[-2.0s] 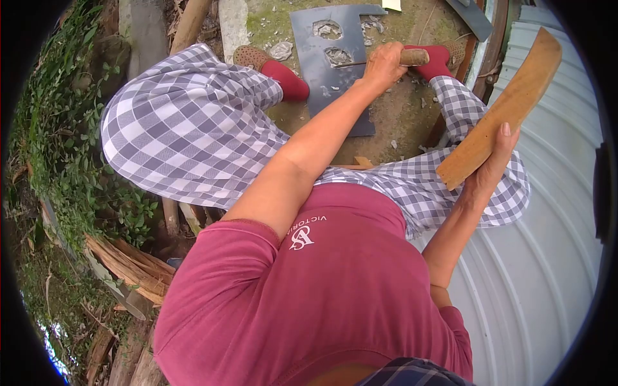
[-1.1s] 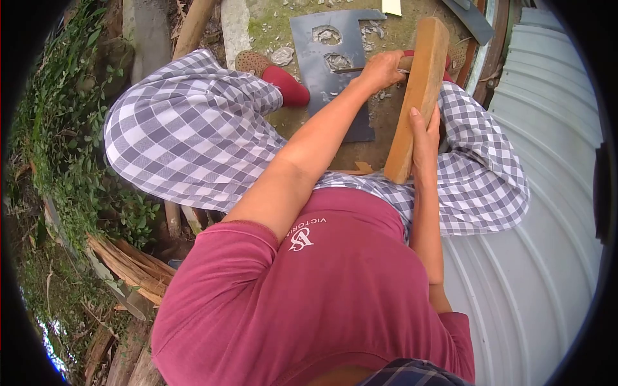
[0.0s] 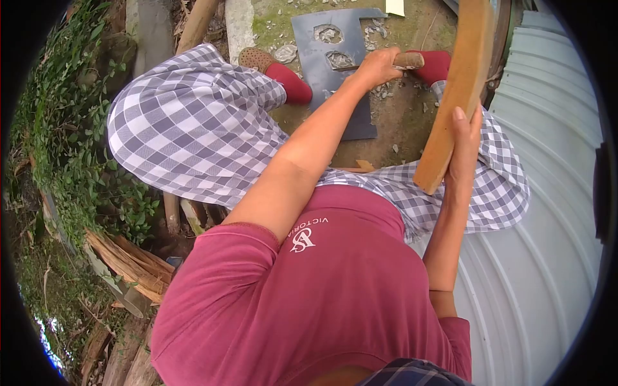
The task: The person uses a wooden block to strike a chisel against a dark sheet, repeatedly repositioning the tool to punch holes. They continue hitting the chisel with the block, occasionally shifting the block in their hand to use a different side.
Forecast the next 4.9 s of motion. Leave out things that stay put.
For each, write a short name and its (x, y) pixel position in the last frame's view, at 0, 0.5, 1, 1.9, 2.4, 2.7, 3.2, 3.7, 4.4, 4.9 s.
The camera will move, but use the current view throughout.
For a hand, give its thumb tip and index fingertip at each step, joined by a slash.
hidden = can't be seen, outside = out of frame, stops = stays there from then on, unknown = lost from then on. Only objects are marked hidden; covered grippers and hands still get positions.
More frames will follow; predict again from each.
wooden-handled chisel: (385, 63) (384, 62) (384, 65) (363, 111) (332, 31) (356, 39) outside (344, 23) (367, 42) (378, 71)
long wooden block: (461, 95) (482, 106) (428, 102) (439, 103) (437, 103) (434, 103) (432, 103) (430, 102) (429, 103) (461, 106)
left hand: (402, 71)/(398, 56) (400, 74)/(396, 59) (399, 75)/(394, 61) (372, 121)/(378, 116) (352, 22)/(343, 21) (376, 37)/(363, 31) outside (367, 11)/(345, 7) (386, 44)/(371, 33) (394, 74)/(386, 63)
right hand: (455, 110)/(463, 93) (476, 112)/(468, 102) (425, 109)/(427, 99) (440, 109)/(438, 99) (446, 105)/(433, 99) (441, 105)/(429, 98) (441, 104)/(424, 99) (440, 102)/(422, 98) (438, 102)/(423, 97) (448, 130)/(449, 107)

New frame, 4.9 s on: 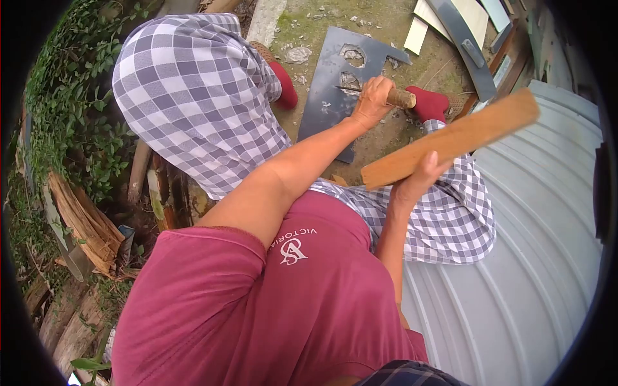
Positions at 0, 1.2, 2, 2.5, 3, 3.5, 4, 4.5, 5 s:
wooden-handled chisel: (381, 94) (370, 88) (369, 87) (367, 84) (366, 84) (366, 83) (371, 66) (368, 62) (366, 94)
long wooden block: (452, 141) (400, 125) (524, 162) (473, 147) (435, 126) (400, 138) (418, 141) (415, 140) (415, 136)
left hand: (395, 101)/(391, 89) (387, 95)/(382, 84) (387, 91)/(381, 80) (385, 88)/(379, 76) (383, 88)/(378, 78) (382, 87)/(376, 76) (386, 72)/(381, 60) (385, 67)/(380, 56) (372, 100)/(376, 90)
right hand: (436, 158)/(440, 140) (403, 135)/(409, 126) (515, 167)/(496, 144) (478, 157)/(456, 147) (436, 145)/(433, 131) (406, 142)/(393, 138) (424, 148)/(410, 143) (422, 146)/(406, 143) (420, 143)/(405, 138)

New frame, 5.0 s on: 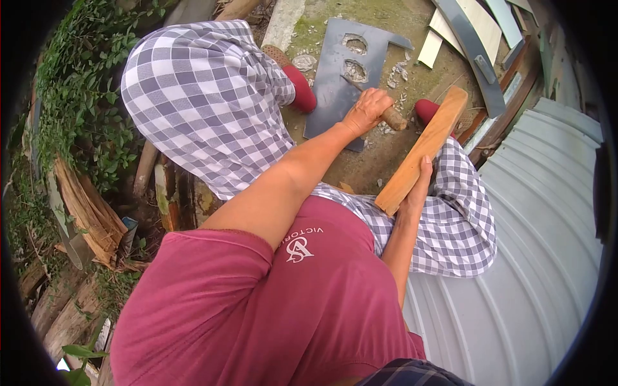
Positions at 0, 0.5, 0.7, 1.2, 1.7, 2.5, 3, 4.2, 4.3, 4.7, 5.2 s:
wooden-handled chisel: (379, 105) (364, 121) (360, 124) (379, 76) (320, 42) (363, 34) (372, 38) (371, 39) (370, 37) (354, 29) (371, 33)
long wooden block: (424, 151) (427, 153) (428, 156) (428, 156) (424, 154) (421, 152) (440, 143) (439, 79) (462, 78) (445, 104) (440, 117)
left hand: (384, 112)/(389, 102) (365, 131)/(374, 129) (359, 135)/(367, 132) (387, 85)/(384, 71) (334, 25)/(321, 26) (378, 36)/(374, 31) (390, 42)/(378, 33) (387, 46)/(377, 37) (385, 44)/(376, 36) (370, 18)/(364, 15) (388, 38)/(377, 30)
right hand: (429, 157)/(415, 151) (433, 161)/(418, 154) (436, 163)/(418, 157) (437, 160)/(418, 157) (430, 158)/(413, 151) (425, 156)/(411, 151) (445, 149)/(434, 144) (435, 39)/(438, 31) (473, 17)/(459, 12) (454, 97)/(442, 91) (445, 121)/(435, 115)

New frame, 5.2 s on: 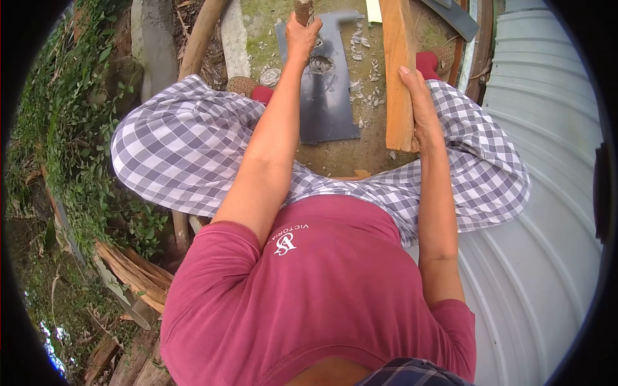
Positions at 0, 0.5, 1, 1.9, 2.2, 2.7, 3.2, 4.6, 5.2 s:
wooden-handled chisel: (304, 23) (314, 23) (323, 28) (316, 27) (316, 30) (316, 30) (275, 29) (351, 56) (356, 74)
long wooden block: (401, 66) outside outside outside (334, 18) (342, 18) (448, 56) (459, 66) (460, 70)
left hand: (320, 19)/(308, 17) (328, 16)/(313, 13) (337, 24)/(321, 18) (331, 23)/(316, 19) (331, 23)/(316, 19) (329, 22)/(314, 17) (253, 3)/(272, 8) (367, 57)/(356, 46) (373, 83)/(372, 71)
right hand: (403, 68)/(399, 67) outside outside outside (335, 14)/(354, 12) (352, 0)/(363, 10) (462, 60)/(440, 73) (473, 62)/(448, 66) (476, 67)/(448, 73)

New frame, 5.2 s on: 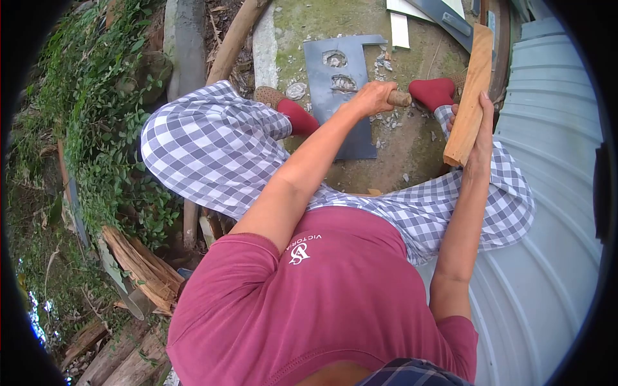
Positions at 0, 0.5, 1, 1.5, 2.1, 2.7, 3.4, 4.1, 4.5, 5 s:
wooden-handled chisel: (377, 96) (374, 96) (367, 90) (372, 85) (362, 72) (371, 95) (299, 58) (304, 53) (328, 52) (343, 50)
long wooden block: (472, 96) (507, 124) (392, 112) (393, 109) (386, 125) (412, 117) (406, 111) (403, 112) (400, 112) (446, 32)
left hand: (392, 105)/(392, 93) (392, 104)/(392, 92) (389, 97)/(390, 81) (387, 91)/(386, 74) (379, 79)/(374, 65) (388, 98)/(384, 87) (303, 41)/(285, 44) (314, 39)/(297, 40) (340, 43)/(323, 38) (356, 45)/(341, 40)
right hand: (486, 92)/(461, 98) (516, 131)/(496, 123) (391, 123)/(400, 115) (401, 115)/(400, 113) (392, 119)/(383, 122) (417, 113)/(406, 113) (410, 108)/(399, 110) (407, 107)/(397, 110) (403, 109)/(395, 111) (443, 46)/(429, 52)

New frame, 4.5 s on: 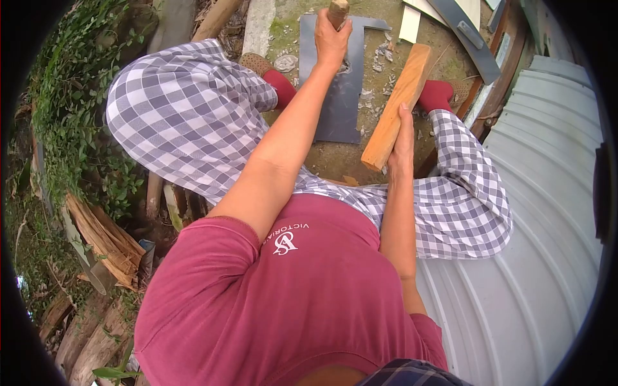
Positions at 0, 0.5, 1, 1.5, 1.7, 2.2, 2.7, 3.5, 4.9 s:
wooden-handled chisel: (335, 29) (351, 31) (345, 27) (342, 27) (341, 26) (336, 25) stops
long wooden block: (399, 107) (482, 49) outside outside (372, 29) (360, 21) (372, 25) outside outside
left hand: (351, 23)/(334, 14) (366, 29)/(352, 20) (360, 24)/(345, 16) (358, 23)/(342, 15) (357, 24)/(341, 15) (354, 24)/(338, 14) (346, 18)/(332, 12) stops
right hand: (404, 105)/(393, 105) (476, 61)/(454, 60) outside/(437, 3) outside (370, 24)/(378, 36) (357, 20)/(371, 25) (373, 19)/(381, 31) outside outside

